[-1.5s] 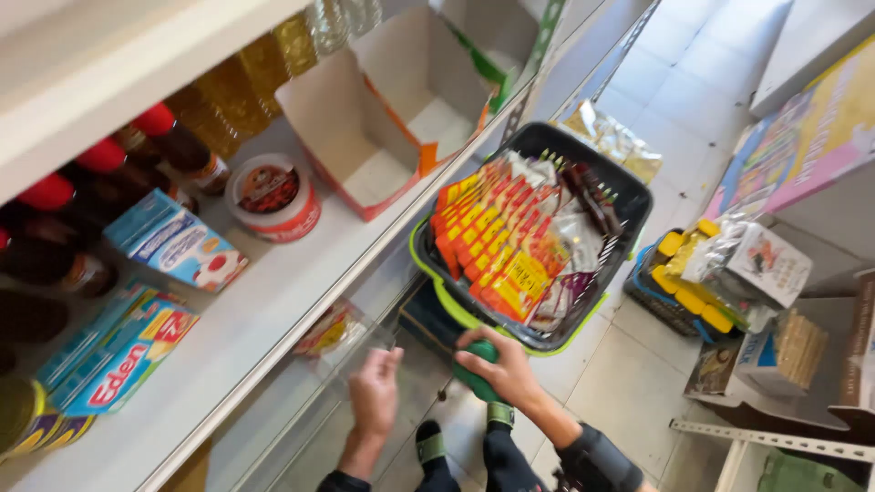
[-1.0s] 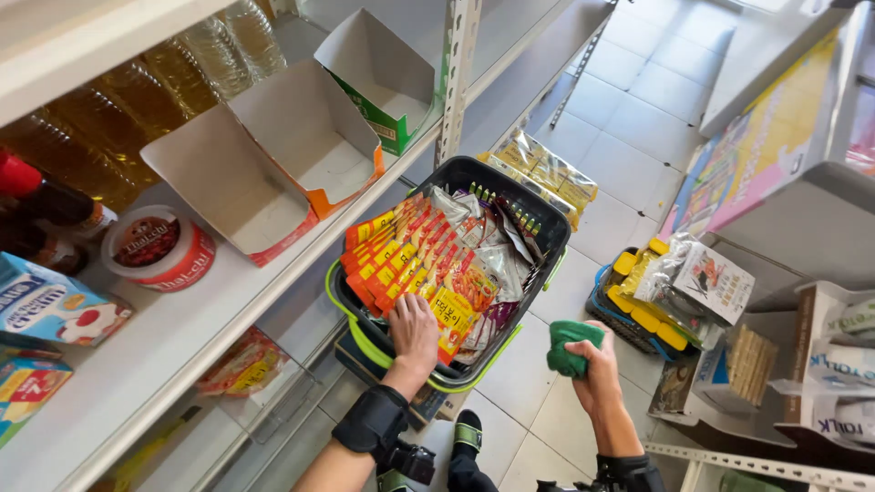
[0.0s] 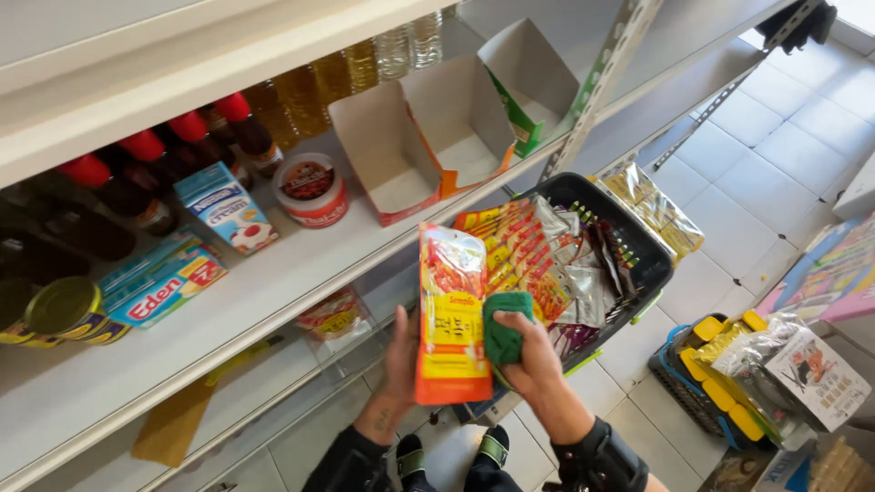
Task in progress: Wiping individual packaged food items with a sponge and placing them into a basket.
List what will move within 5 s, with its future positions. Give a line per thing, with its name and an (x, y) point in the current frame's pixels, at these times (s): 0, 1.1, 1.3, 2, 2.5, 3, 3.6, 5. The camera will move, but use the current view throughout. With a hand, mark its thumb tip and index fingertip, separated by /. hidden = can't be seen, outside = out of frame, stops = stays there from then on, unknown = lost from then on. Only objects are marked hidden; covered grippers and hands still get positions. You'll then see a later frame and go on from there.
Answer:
green sponge cloth: (506, 325) (372, 357) (362, 381) (371, 354) (407, 316) (430, 301) (433, 326) (440, 371)
orange and yellow sauce pouch: (453, 314) (397, 356) (393, 365) (387, 364) (385, 388) (383, 392) (373, 376) (372, 349)
left hand: (401, 307)/(456, 292) (359, 331)/(416, 333) (358, 335)/(411, 331) (348, 338)/(403, 344) (355, 358)/(407, 350) (346, 391)/(412, 388) (334, 363)/(387, 349) (333, 353)/(388, 332)
right hand: (499, 318)/(495, 303) (368, 368)/(383, 336) (369, 387)/(371, 358) (364, 372)/(359, 344) (391, 339)/(392, 309) (410, 309)/(422, 286) (415, 333)/(425, 309) (420, 385)/(426, 356)

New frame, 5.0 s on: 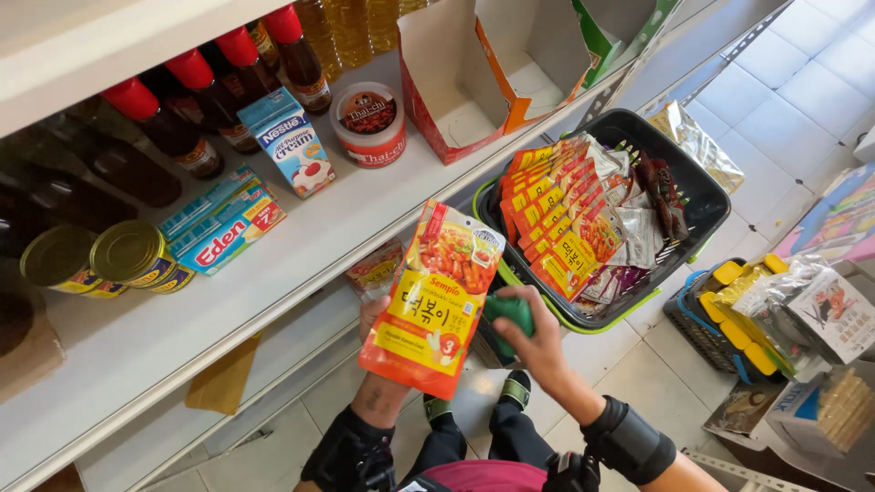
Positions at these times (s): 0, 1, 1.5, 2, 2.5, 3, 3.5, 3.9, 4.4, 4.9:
green sponge cloth: (510, 317) (449, 305) (445, 379) (454, 377) (428, 332) (425, 362) (428, 305) (501, 268) (480, 293) (476, 329)
orange and yellow sauce pouch: (433, 299) (429, 291) (419, 297) (431, 309) (446, 314) (442, 343) (441, 354) (421, 338) stops
left hand: (398, 304)/(446, 282) (389, 300)/(435, 264) (368, 294)/(429, 253) (386, 305)/(438, 288) (397, 300)/(459, 288) (410, 312)/(446, 308) (413, 339)/(453, 321) (386, 328)/(448, 301) (408, 309)/(448, 296) (411, 335)/(400, 308)
right hand: (491, 332)/(494, 303) (432, 339)/(432, 306) (457, 379)/(438, 354) (463, 387)/(444, 362) (426, 348)/(420, 314) (434, 375)/(413, 344) (427, 321)/(420, 286) (480, 273)/(494, 250) (459, 308)/(470, 273) (460, 343)/(455, 323)

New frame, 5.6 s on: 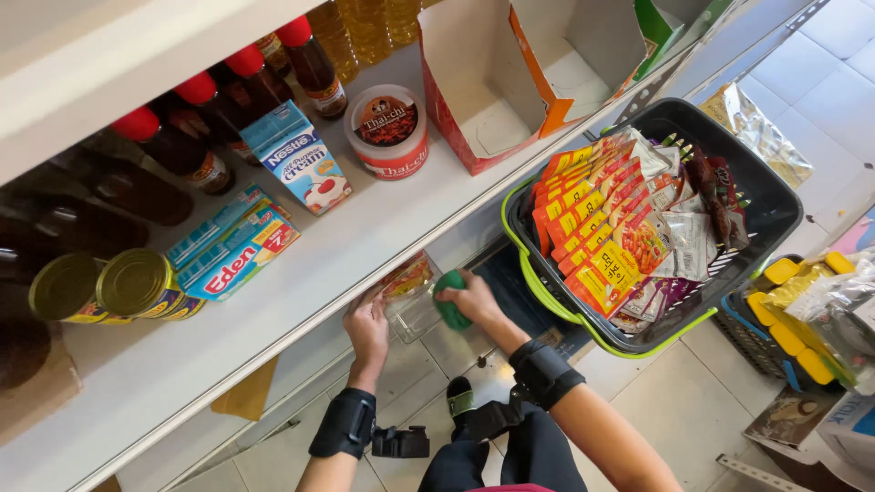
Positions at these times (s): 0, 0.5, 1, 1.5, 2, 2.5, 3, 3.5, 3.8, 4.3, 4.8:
green sponge cloth: (451, 299) (415, 310) (411, 307) (453, 327) (670, 323) (681, 302) (599, 315) (527, 351) (544, 358) (577, 329) (561, 323)
orange and yellow sauce pouch: (618, 262) (618, 262) (618, 262) (618, 262) (618, 262) (626, 278) (543, 281) (540, 292) (570, 293) (552, 330) (557, 335)
left hand: (379, 295)/(380, 283) (383, 292)/(378, 283) (381, 291)/(377, 281) (386, 305)/(373, 291) (610, 287)/(592, 268) (614, 290)/(601, 273) (516, 253)/(564, 239) (496, 292)/(537, 276) (518, 312)/(549, 292) (526, 297)/(571, 298) (522, 294)/(582, 292)
right hand: (439, 293)/(447, 278) (411, 292)/(404, 289) (409, 289)/(404, 288) (446, 326)/(442, 312) (640, 338)/(649, 304) (673, 305)/(695, 262) (601, 315)/(596, 275) (514, 367)/(516, 337) (529, 384)/(535, 350) (560, 335)/(578, 304) (553, 328)/(558, 298)

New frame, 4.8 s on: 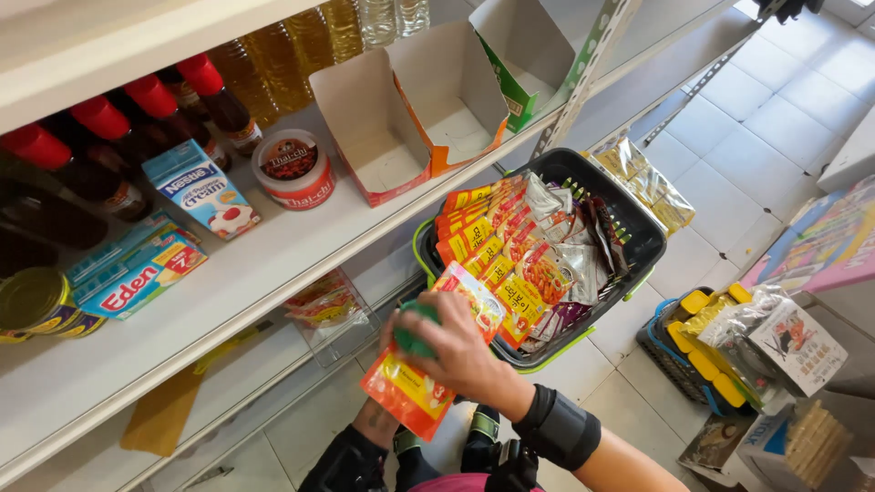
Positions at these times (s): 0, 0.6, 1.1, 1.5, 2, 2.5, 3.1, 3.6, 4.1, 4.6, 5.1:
green sponge cloth: (416, 332) (419, 392) (413, 391) (425, 285) (470, 348) (428, 334) (369, 304) (375, 310) (403, 298) (409, 301) (308, 413)
orange and yellow sauce pouch: (433, 350) (419, 314) (409, 315) (407, 366) (401, 352) (388, 325) (372, 331) (368, 377) (364, 372) (363, 362) (371, 340)
left hand: (398, 312)/(453, 310) (380, 294)/(439, 288) (368, 295)/(426, 280) (357, 321)/(413, 298) (359, 340)/(389, 289) (400, 371)/(370, 298) (321, 322)/(376, 304) (339, 339)/(391, 330) (335, 361)/(377, 350) (339, 344)/(387, 336) (320, 355)/(353, 319)
right hand: (411, 339)/(410, 310) (417, 390)/(415, 366) (403, 409)/(396, 382) (407, 307)/(410, 275) (488, 319)/(438, 303) (418, 308)/(407, 280) (347, 359)/(334, 329) (363, 340)/(356, 307) (384, 315)/(386, 286) (395, 331)/(387, 309) (325, 442)/(289, 419)

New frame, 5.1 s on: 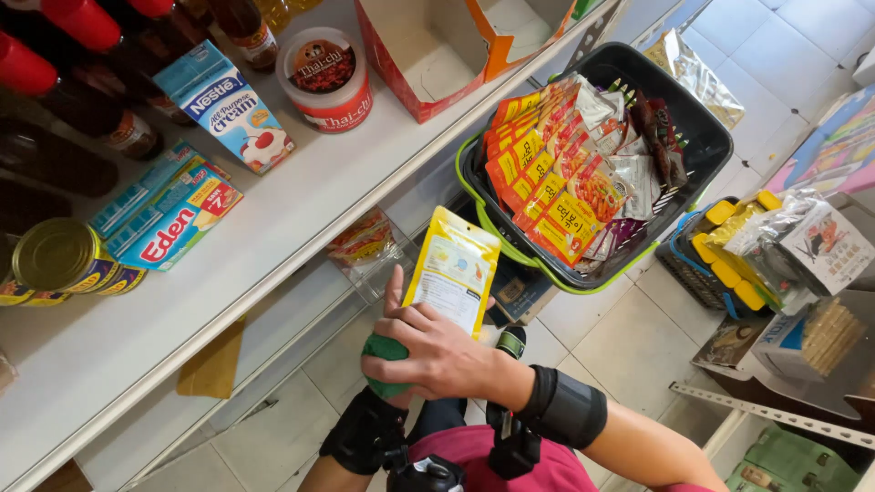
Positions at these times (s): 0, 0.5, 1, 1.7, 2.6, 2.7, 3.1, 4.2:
green sponge cloth: (386, 365) (497, 294) (480, 331) (415, 274) (577, 277) (636, 260) (619, 247) (606, 231)
orange and yellow sauce pouch: (446, 287) (416, 297) (431, 332) (366, 251) (372, 248) stops
orange and yellow sauce pouch: (576, 212) (576, 212) (576, 212) (576, 212) (576, 212) (576, 212) (574, 221) (552, 216)
left hand: (386, 305)/(411, 264) (380, 278)/(434, 263) (394, 321)/(370, 291) (346, 271)/(345, 265) (437, 279)/(434, 280) (537, 264)/(527, 256) (549, 229)/(532, 216) (489, 204)/(557, 193)
right hand: (405, 392)/(371, 373) (481, 312)/(481, 281) (455, 339)/(440, 315) (403, 262)/(407, 257) (558, 275)/(560, 253) (610, 257)/(625, 237) (603, 264)/(620, 225) (615, 229)/(596, 195)

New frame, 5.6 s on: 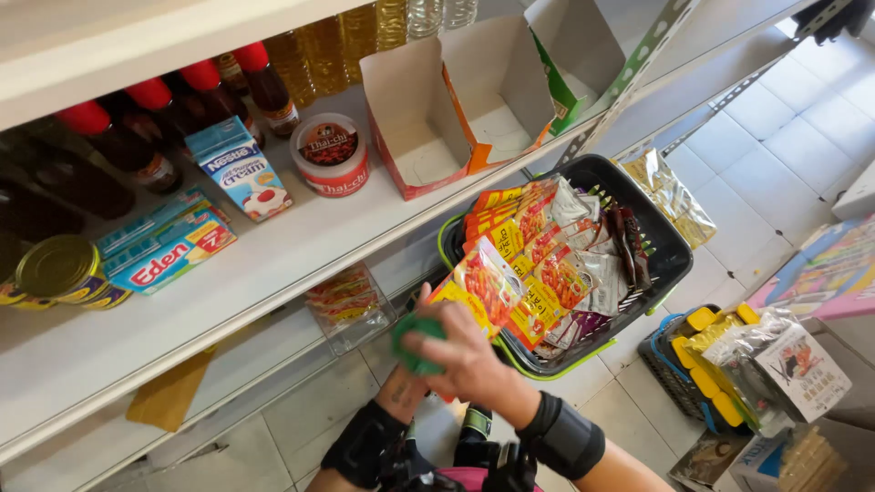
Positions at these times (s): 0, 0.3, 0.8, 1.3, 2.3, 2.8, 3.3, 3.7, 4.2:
green sponge cloth: (418, 344) (484, 283) (427, 324) (484, 296) (383, 367) (346, 382) (488, 289) (536, 312) (446, 376)
orange and yellow sauce pouch: (462, 309) (440, 348) (436, 326) (408, 304) (413, 280) (393, 292) (396, 315) (491, 308) (466, 302)
left hand: (421, 294)/(462, 292) (413, 294)/(464, 294) (399, 293)/(447, 293) (393, 303)/(439, 303) (368, 302)/(415, 279) (335, 266)/(394, 255) (386, 291)/(411, 254) (461, 315)/(458, 259) (423, 288)/(486, 288)
right hand: (414, 366)/(408, 340) (462, 292)/(473, 270) (425, 325)/(429, 303) (466, 300)/(476, 276) (375, 387)/(366, 361) (362, 398)/(338, 378) (489, 279)/(477, 263) (507, 317)/(496, 281) (443, 394)/(433, 365)

